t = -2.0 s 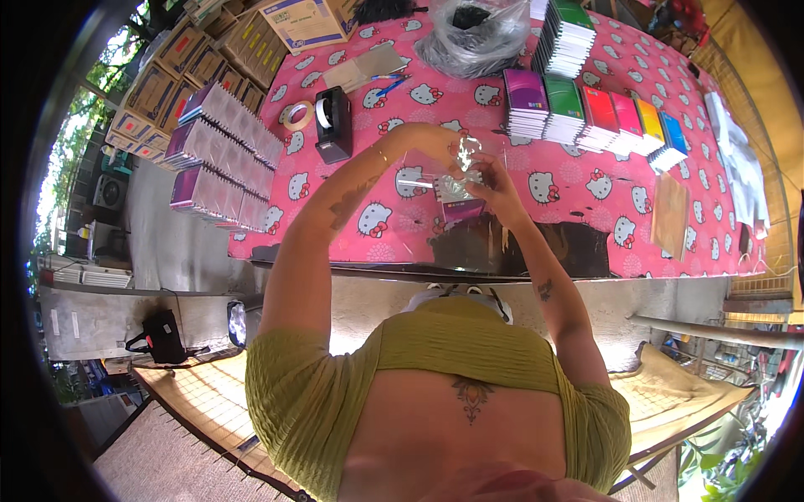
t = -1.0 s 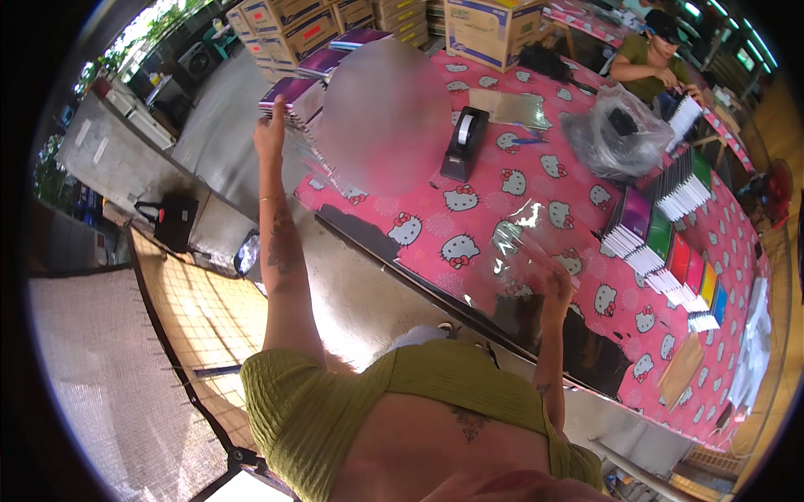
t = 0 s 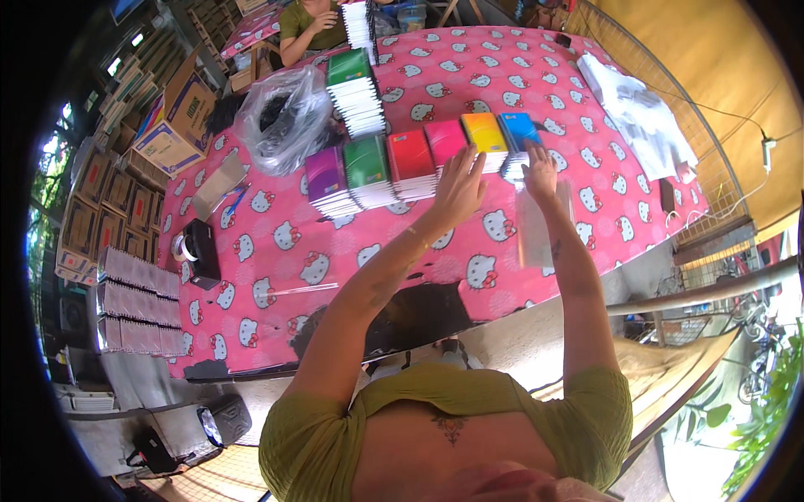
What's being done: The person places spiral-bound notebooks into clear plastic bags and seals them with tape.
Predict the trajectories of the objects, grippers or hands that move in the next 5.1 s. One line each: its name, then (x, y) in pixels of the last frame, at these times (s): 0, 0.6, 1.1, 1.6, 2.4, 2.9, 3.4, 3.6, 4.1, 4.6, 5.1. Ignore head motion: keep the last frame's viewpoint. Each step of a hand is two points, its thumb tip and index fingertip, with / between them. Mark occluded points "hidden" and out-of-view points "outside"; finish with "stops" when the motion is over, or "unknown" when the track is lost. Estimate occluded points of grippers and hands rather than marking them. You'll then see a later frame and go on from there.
stack of assorted spiral notebooks: hidden (475, 255) (475, 255) (475, 255) (464, 254) (463, 255) (461, 258) (461, 261) (463, 253) (427, 269) (298, 324)
blue spiral notebook: (519, 131) (470, 266) (470, 266) (470, 266) hidden hidden hidden hidden hidden hidden hidden
yellow spiral notebook: (484, 132) (457, 210) (449, 264) hidden hidden hidden hidden hidden hidden hidden hidden
red spiral notebook: (410, 154) (410, 154) (425, 217) (475, 244) hidden hidden hidden hidden hidden hidden hidden
green spiral notebook: (366, 161) (366, 161) (369, 166) (480, 242) (480, 242) hidden hidden hidden hidden hidden hidden
pink spiral notebook: (447, 142) (447, 142) (447, 142) (446, 139) (460, 254) (459, 257) hidden hidden hidden hidden hidden
red spiral notebook: hidden hidden (405, 158) (405, 158) (405, 158) (452, 216) (478, 251) (474, 247) hidden hidden hidden
green spiral notebook: hidden hidden hidden (365, 165) (365, 165) (366, 175) (457, 262) (456, 264) (433, 268) (407, 273) hidden
purple spiral notebook: (324, 173) (324, 173) (324, 173) (324, 173) (324, 173) (324, 173) (324, 173) (322, 172) (466, 248) (431, 263) hidden
left hand: (483, 182)/(481, 154) (439, 248)/(453, 235) (359, 203)/(365, 182) (454, 174)/(449, 151) (445, 280)/(446, 250) (370, 196)/(367, 184) (347, 198)/(354, 173) (336, 194)/(340, 181) (470, 273)/(460, 250) (397, 297)/(393, 267) (318, 340)/(286, 304)
right hand: (525, 164)/(528, 140) (479, 228)/(477, 215) (446, 246)/(431, 238) (480, 166)/(481, 134) (478, 215)/(470, 201) (469, 206)/(460, 198) (488, 231)/(483, 219) (477, 236)/(484, 221) (485, 235)/(488, 231) (430, 252)/(421, 251) (313, 342)/(313, 286)

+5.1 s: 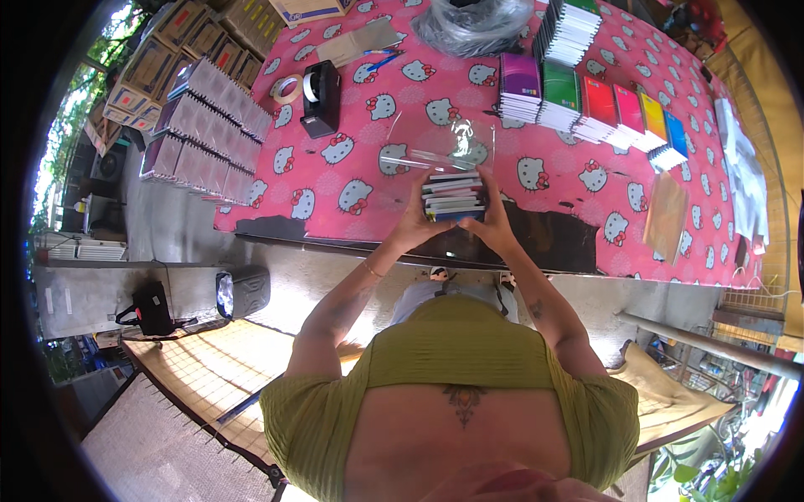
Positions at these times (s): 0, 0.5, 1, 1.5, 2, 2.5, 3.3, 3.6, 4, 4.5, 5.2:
stack of assorted spiral notebooks: (454, 197) (452, 200) (454, 202) (429, 182) (438, 172) (436, 173) (437, 170) (434, 171) (438, 172) stops
left hand: (456, 224)/(437, 173) (455, 222)/(435, 172) (457, 228)/(449, 160) (428, 172)/(402, 158) (426, 151)/(405, 171) (398, 190)/(391, 184) (404, 138)/(399, 140) (434, 128)/(431, 127) (443, 125)/(443, 121) (430, 149)/(436, 144) (430, 175)/(433, 172)
right hand: (462, 223)/(481, 167) (439, 220)/(466, 176) (439, 223)/(458, 183) (467, 209)/(475, 164) (477, 181)/(483, 158) (470, 209)/(473, 193) (416, 213)/(419, 184) (415, 211)/(416, 183) (420, 210)/(419, 184) (421, 205)/(419, 180) (432, 196)/(434, 179)

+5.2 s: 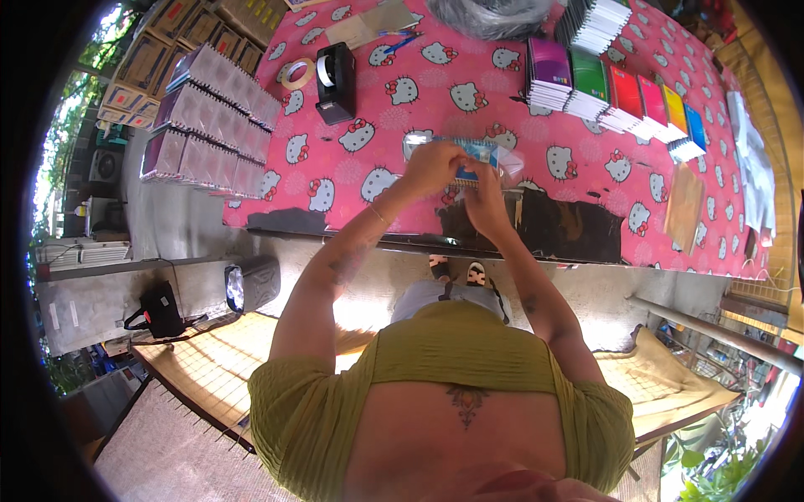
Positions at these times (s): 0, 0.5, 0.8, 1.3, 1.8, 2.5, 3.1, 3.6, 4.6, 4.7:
stack of assorted spiral notebooks: (470, 161) (462, 160) (465, 159) (468, 159) (460, 157) (464, 156) (473, 151) (456, 158) (451, 165) (459, 157)
clear plastic wrapping sheet: (470, 158) (460, 159) (464, 156) (465, 156) (455, 155) (465, 154) (474, 149) (452, 158) (440, 161) (449, 156)
left hand: (460, 163)/(462, 160) (460, 174)/(464, 165) (459, 173)/(463, 164) (361, 122)/(355, 114) (330, 111)/(331, 110) (466, 166)/(445, 167) (452, 167)/(452, 154) (328, 103)/(322, 99) (431, 141)/(437, 132) (430, 141)/(436, 133)
right hand: (463, 186)/(465, 167) (480, 118)/(477, 102) (476, 184)/(474, 157) (473, 189)/(472, 169) (476, 189)/(477, 171) (472, 187)/(476, 174) (491, 105)/(483, 120) (477, 157)/(471, 137) (440, 166)/(446, 138) (462, 160)/(472, 127)

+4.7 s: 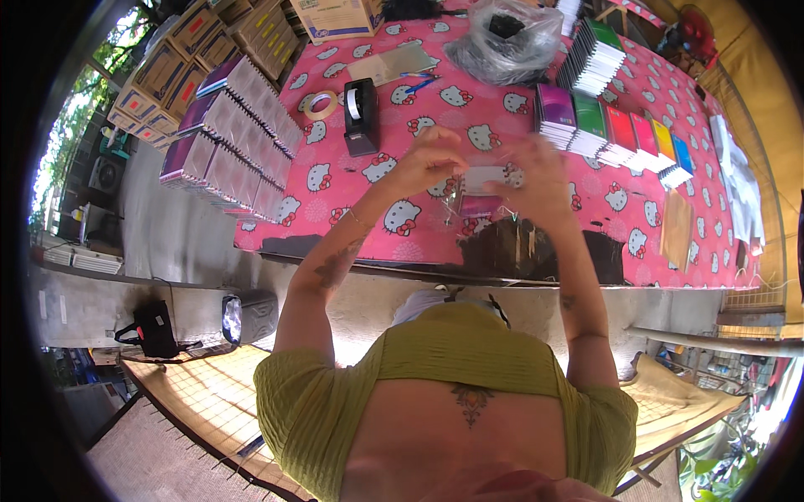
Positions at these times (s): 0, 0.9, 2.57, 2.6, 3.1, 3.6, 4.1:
clear plastic wrapping sheet: (477, 187) (480, 186) (484, 185) (487, 185) (475, 180) (491, 183) (499, 175)
left hand: (460, 173)/(465, 166) (475, 175)/(478, 164) (347, 130)/(340, 134) (362, 127)/(356, 130) (480, 167)/(475, 161) (497, 202)/(486, 160) (467, 204)/(448, 176)
right hand: (490, 191)/(500, 161) (487, 167)/(480, 152) (494, 181)/(507, 162) (495, 180)/(508, 161) (490, 177)/(502, 153) (482, 236)/(502, 202) (494, 202)/(495, 179)

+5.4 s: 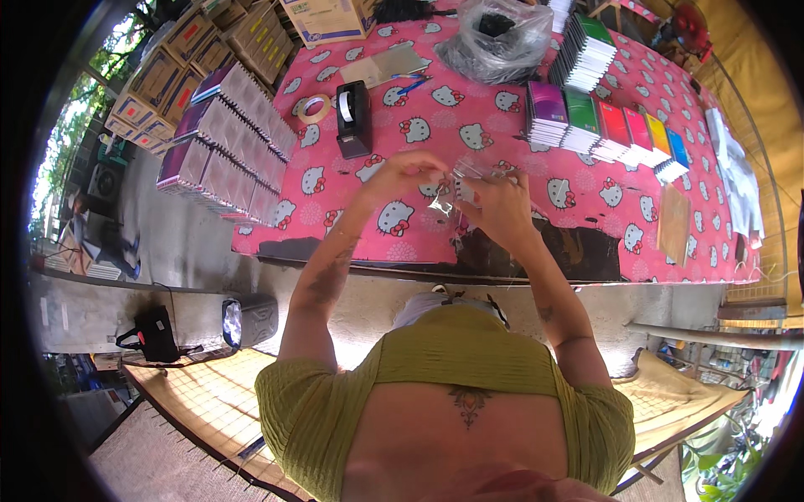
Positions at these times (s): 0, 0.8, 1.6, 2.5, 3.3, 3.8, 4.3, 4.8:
left hand: (433, 177)/(443, 167) (473, 179)/(479, 172) (473, 174)/(470, 153) (478, 199)/(476, 188) (468, 207)/(470, 196) (475, 181)/(471, 173) (351, 133)/(347, 136) (339, 135)/(333, 136)
right hand: (461, 206)/(463, 186) (487, 220)/(494, 189) (487, 183)/(485, 169) (482, 201)/(484, 182) (482, 205)/(483, 195) (484, 194)/(493, 173) stops

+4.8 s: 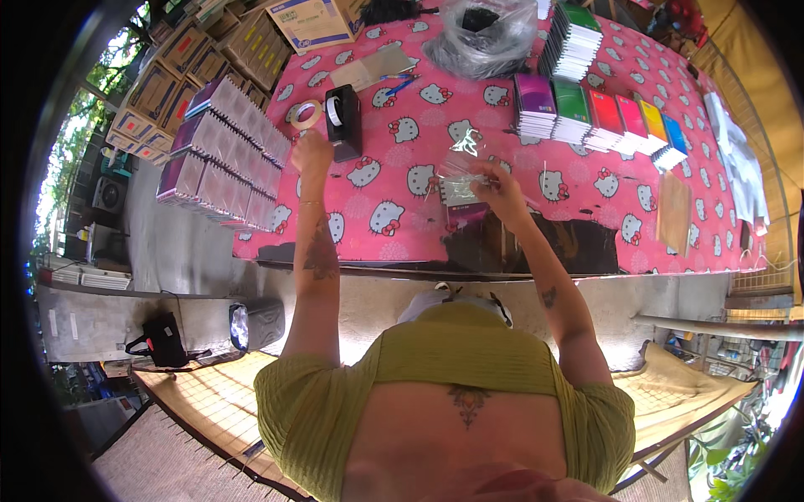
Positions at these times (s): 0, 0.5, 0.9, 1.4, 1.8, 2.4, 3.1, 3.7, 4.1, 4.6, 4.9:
stack of assorted spiral notebooks: (464, 197) (463, 198) (461, 199) (460, 197) (319, 216) (287, 204) stops
clear plastic wrapping sheet: (462, 192) (463, 195) (461, 195) (460, 195) (319, 216) (287, 204) stops
blue spiral notebook: (676, 136) (676, 136) (676, 136) (676, 136) (676, 136) (676, 136) (684, 135) (685, 205) (714, 208) stops
yellow spiral notebook: (655, 122) (655, 122) (655, 122) (655, 122) (655, 122) (655, 122) (655, 122) (663, 119) (653, 216) (676, 205) (676, 205)
red spiral notebook: (604, 112) (604, 112) (604, 112) (604, 112) (604, 112) (604, 112) (604, 112) (604, 112) (604, 112) (610, 119) (633, 217)
green spiral notebook: (569, 100) (569, 100) (569, 100) (569, 100) (569, 100) (569, 100) (569, 100) (569, 100) (569, 100) (582, 102) (624, 211)
left hand: (327, 139)/(322, 140) (457, 171)/(452, 162) (455, 177)/(456, 175) (447, 219)/(437, 182) (321, 209)/(290, 190) (456, 199)/(446, 166) (622, 181)/(626, 152) (649, 138)/(655, 127) (641, 192)/(626, 191) (571, 119)/(577, 104) (617, 231)/(624, 216)
right hand: (474, 187)/(474, 167) (470, 189)/(470, 180) (469, 190)/(471, 178) (464, 216)/(475, 176) (476, 234)/(481, 193) (477, 224)/(484, 191) (671, 157)/(673, 140) (622, 242)/(625, 229) (649, 184)/(649, 174) (615, 161)/(609, 145) (640, 219)/(641, 206)

